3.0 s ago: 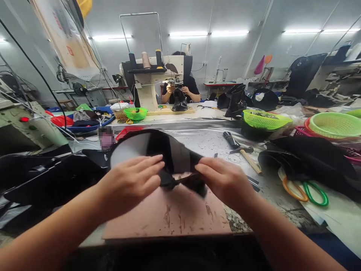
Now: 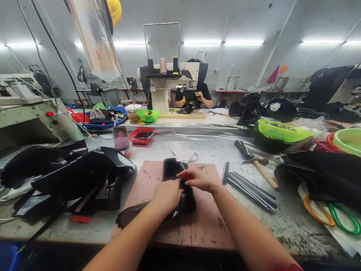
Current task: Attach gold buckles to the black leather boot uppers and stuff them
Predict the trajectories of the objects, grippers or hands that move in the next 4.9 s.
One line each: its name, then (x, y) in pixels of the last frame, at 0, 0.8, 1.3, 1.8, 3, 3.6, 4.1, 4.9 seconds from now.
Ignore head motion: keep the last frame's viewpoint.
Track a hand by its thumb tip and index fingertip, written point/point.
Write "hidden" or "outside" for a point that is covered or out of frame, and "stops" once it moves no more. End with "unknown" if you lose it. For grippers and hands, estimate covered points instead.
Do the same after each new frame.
black leather boot upper with gold buckle: (172, 192) (173, 190) (174, 190) (175, 194) hidden (169, 199) (169, 191) (170, 193)
white stiffener sheet: (183, 151) (183, 151) (183, 151) (183, 151) (183, 151) (179, 152) (221, 178) (219, 213)
left hand: (181, 186)/(178, 188) (181, 192)/(179, 199) (181, 192)/(177, 197) (179, 191)/(175, 194) unknown
right hand: (186, 183)/(177, 176) (178, 179)/(179, 181) (178, 184)/(176, 180) (184, 186)/(179, 177) (178, 147)/(180, 146) (179, 150)/(179, 150) (222, 179)/(220, 178) (233, 211)/(221, 205)

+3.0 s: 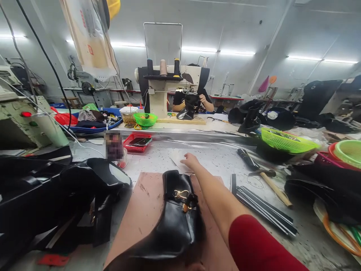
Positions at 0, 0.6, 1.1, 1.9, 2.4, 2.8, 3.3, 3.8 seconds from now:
black leather boot upper with gold buckle: hidden (174, 226) (175, 217) (176, 219) (175, 221) (174, 221) (175, 222) (174, 217)
white stiffener sheet: (179, 159) (183, 165) (236, 201) (235, 247) (234, 245) (234, 240) outside (191, 241)
right hand: (181, 158)/(182, 157) (184, 162)/(183, 162) (241, 203)/(236, 201) (256, 246)/(239, 235) (230, 235)/(231, 215) (227, 216)/(229, 209) outside/(256, 258) (193, 246)/(184, 221)

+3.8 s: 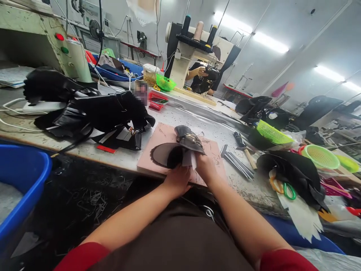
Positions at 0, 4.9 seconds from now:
black leather boot upper with gold buckle: (180, 146) (222, 146)
white stiffener sheet: (190, 158) (214, 156)
right hand: (192, 157)/(189, 147) (216, 171)/(210, 168)

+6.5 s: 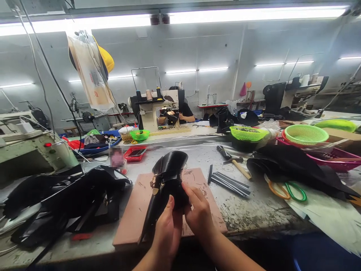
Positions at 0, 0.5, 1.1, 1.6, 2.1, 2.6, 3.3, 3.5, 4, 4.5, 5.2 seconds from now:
black leather boot upper with gold buckle: (167, 184) (172, 179) (173, 175) (173, 193) (173, 189) (174, 189) (168, 195) (168, 195) (168, 195) (168, 195) (166, 197)
black reinforcing tape strip: (210, 174) (210, 174) (210, 174) (210, 174) (209, 174) (199, 168) (180, 214) (181, 215) (181, 221) (139, 220) (163, 221)
left hand: (172, 194)/(178, 187) (171, 194)/(180, 184) (193, 215)/(202, 216) (182, 210)/(184, 200) (182, 204)/(186, 194) (178, 209)/(182, 202) (179, 213)/(177, 224) (181, 217)/(179, 227) (177, 216)/(175, 221) (119, 228)/(118, 224) (156, 224)/(157, 218)
right hand: (191, 201)/(180, 182) (196, 194)/(186, 182) (195, 171)/(183, 160) unknown

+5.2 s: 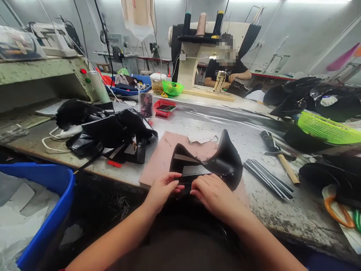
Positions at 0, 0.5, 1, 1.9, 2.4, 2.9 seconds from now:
black reinforcing tape strip: (187, 181) (186, 185) (186, 184) (189, 187) (198, 182) (212, 180)
left hand: (181, 182)/(182, 176) (177, 191)/(185, 180) (185, 190)/(187, 181) (186, 194)/(189, 194) (194, 193)/(188, 194) (205, 192)/(197, 188)
right hand: (193, 189)/(196, 193) (191, 184)/(196, 190) (192, 183)/(196, 189) (197, 185)/(200, 188) (205, 182)/(206, 183) (224, 180)/(227, 171)

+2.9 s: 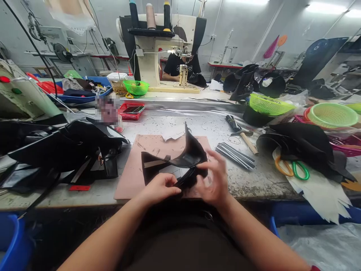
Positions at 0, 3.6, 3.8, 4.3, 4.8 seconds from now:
black leather boot upper with gold buckle: (178, 160) (203, 147) stops
black fabric boot lining: (302, 147) (256, 199) (286, 204) (329, 182) (346, 198)
left hand: (183, 191)/(175, 189) (244, 169)/(234, 166) (272, 163)/(261, 155) (308, 118)/(280, 119) outside
right hand: (196, 175)/(196, 165) (241, 166)/(241, 159) (267, 168)/(270, 166) outside unknown

